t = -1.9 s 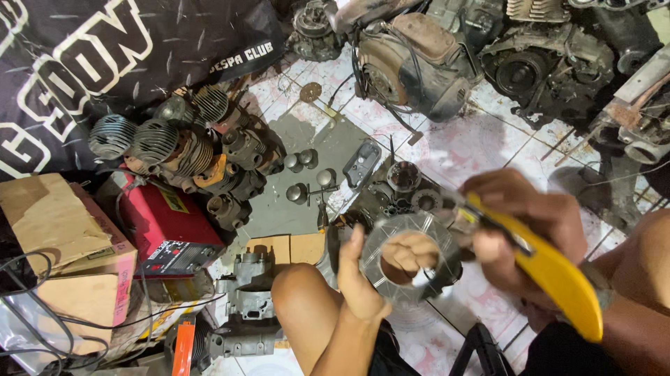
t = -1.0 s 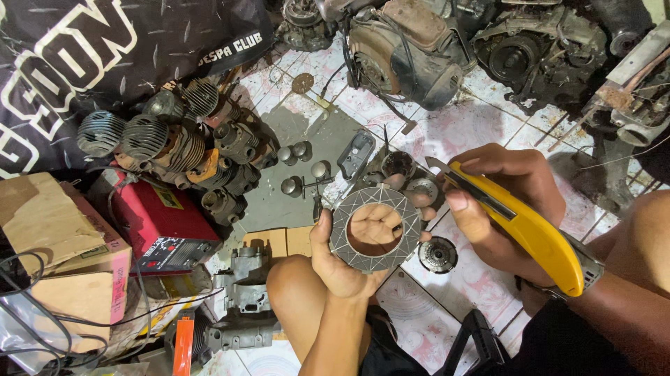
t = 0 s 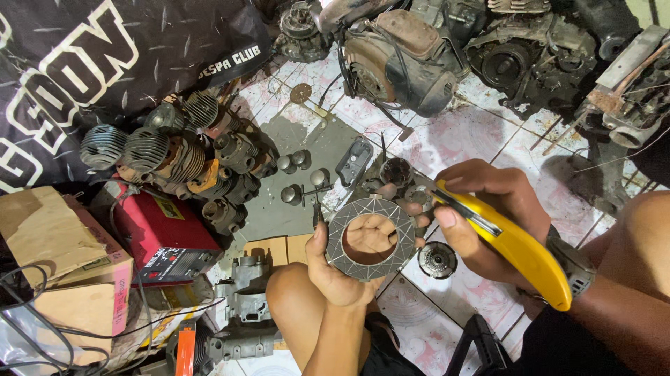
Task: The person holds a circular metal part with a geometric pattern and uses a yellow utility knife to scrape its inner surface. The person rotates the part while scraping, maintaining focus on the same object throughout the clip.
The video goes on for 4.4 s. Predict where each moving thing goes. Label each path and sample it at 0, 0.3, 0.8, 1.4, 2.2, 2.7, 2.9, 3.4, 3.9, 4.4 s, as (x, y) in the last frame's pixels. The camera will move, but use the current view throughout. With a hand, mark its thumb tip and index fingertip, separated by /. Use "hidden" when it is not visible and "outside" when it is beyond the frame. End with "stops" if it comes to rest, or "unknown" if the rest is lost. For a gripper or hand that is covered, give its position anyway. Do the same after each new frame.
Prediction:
patterned metal ring disc: (371, 238) (382, 237) (383, 247) (385, 247) (384, 250) (385, 251) stops
yellow utility knife: (502, 237) (473, 280) (462, 291) (458, 296) (459, 302) (461, 305) (459, 306) (461, 309) stops
left hand: (321, 232)/(395, 195) (339, 252)/(380, 188) (336, 259)/(374, 211) (342, 267)/(383, 216) (341, 271)/(381, 214) (342, 269)/(383, 213) stops
right hand: (445, 217)/(460, 194) (408, 268)/(412, 238) (402, 280)/(401, 248) (397, 273)/(402, 244) (398, 270)/(404, 245) (401, 273)/(402, 248) (398, 278)/(400, 255) (399, 282)/(401, 258) (402, 284)/(395, 262) (404, 288)/(397, 264)

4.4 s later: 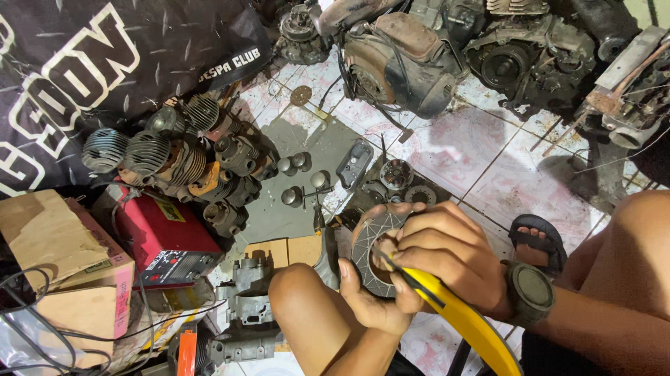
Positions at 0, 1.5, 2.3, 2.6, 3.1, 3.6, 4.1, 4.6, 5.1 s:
patterned metal ring disc: (386, 255) (388, 258) (393, 208) (390, 210) (377, 236) (383, 241) (387, 246) stops
yellow utility knife: (462, 312) (487, 309) (497, 219) (431, 280) (492, 267) (460, 285) (456, 294) (454, 297) (456, 300)
left hand: (342, 270)/(385, 219) (341, 272)/(384, 219) (343, 224)/(346, 190) (330, 232)/(365, 173) (319, 234)/(365, 184) (334, 240)/(378, 190) (340, 247)/(391, 198) (339, 250)/(388, 199) (343, 251)/(395, 207)
right hand: (401, 289)/(395, 266) (413, 298)/(409, 267) (430, 200)/(445, 173) (391, 256)/(393, 252) (442, 252)/(423, 212) (402, 273)/(402, 248) (401, 271)/(403, 251) stops

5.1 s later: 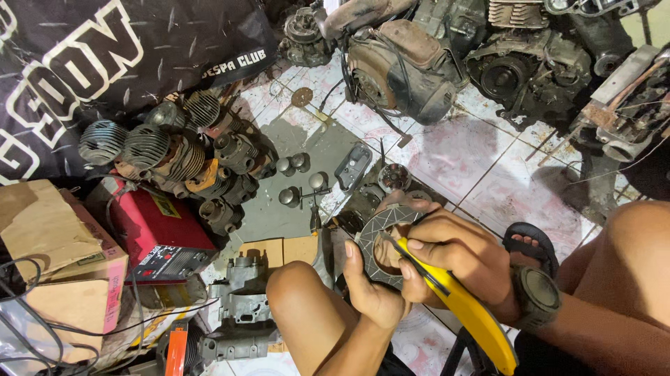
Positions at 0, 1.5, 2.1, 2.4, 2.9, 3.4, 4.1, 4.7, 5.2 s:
patterned metal ring disc: (393, 249) (401, 254) (402, 255) (405, 257) (408, 259) (405, 260) (404, 258) (409, 262) (412, 263)
yellow utility knife: (461, 299) (490, 284) (496, 277) (504, 280) (510, 281) (514, 266) (503, 270) (494, 271) (500, 271)
left hand: (348, 249)/(401, 207) (359, 243)/(410, 207) (358, 243)/(411, 206) (361, 244)/(415, 209) (363, 243)/(418, 208) (361, 242)/(425, 213) (360, 242)/(407, 208) (366, 241)/(422, 209) (366, 244)/(415, 215)
right hand: (409, 271)/(413, 253) (418, 263)/(424, 246) (425, 267)/(425, 239) (433, 272)/(427, 242) (442, 278)/(427, 247) (448, 272)/(435, 233) (447, 271)/(424, 241) (451, 280)/(419, 243) (449, 280)/(421, 243)

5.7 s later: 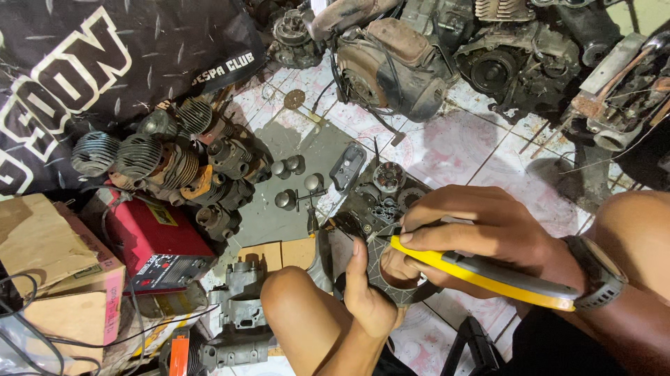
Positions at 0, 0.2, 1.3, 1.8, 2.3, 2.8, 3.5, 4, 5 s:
yellow utility knife: (478, 274) (485, 275) (476, 277) (476, 277) (482, 275) (481, 275) (538, 215) (521, 247) (489, 279)
left hand: (357, 246)/(406, 214) (357, 248)/(402, 213) (357, 244)/(416, 215) (357, 244)/(406, 210) (357, 245)/(403, 209) (359, 245)/(406, 210) (353, 253)/(431, 223) (342, 247)/(424, 212) (353, 248)/(404, 216)
right hand: (428, 281)/(408, 247) (430, 279)/(411, 249) (424, 279)/(401, 247) (422, 280)/(404, 250) (430, 276)/(412, 246) (428, 279)/(407, 249) (461, 217)/(461, 187) (434, 248)/(432, 214) (418, 254)/(411, 231)

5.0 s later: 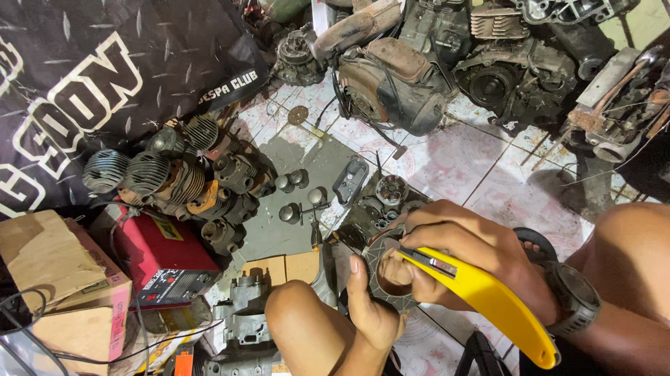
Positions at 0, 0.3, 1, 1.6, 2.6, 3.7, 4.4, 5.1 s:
patterned metal ring disc: (398, 272) (402, 271) (400, 269) (393, 264) (385, 264) stops
yellow utility knife: (485, 292) (501, 278) (493, 278) (496, 266) (463, 301) (469, 290) (486, 283) (461, 310)
left hand: (354, 263)/(402, 230) (355, 262)/(408, 238) (356, 258)/(406, 220) (341, 253)/(400, 227) (340, 259)/(386, 226) (350, 264)/(392, 225) (348, 266)/(391, 229) (346, 262)/(380, 234)
right hand: (415, 268)/(408, 245) (421, 253)/(419, 229) (416, 262)/(414, 237) (424, 253)/(413, 233) (402, 292)/(397, 259) (395, 284)/(394, 260) (406, 278)/(408, 253) (396, 306)/(388, 268)

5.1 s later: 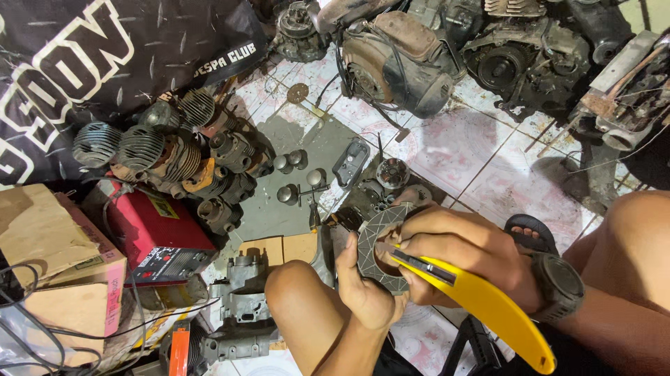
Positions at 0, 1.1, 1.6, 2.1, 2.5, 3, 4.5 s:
yellow utility knife: (479, 297) (471, 306) (469, 311) (468, 308) (467, 308) (467, 310) (475, 303)
right hand: (409, 291)/(401, 252) (415, 302)/(399, 267) (406, 304)/(398, 274) (410, 302)/(395, 270) stops

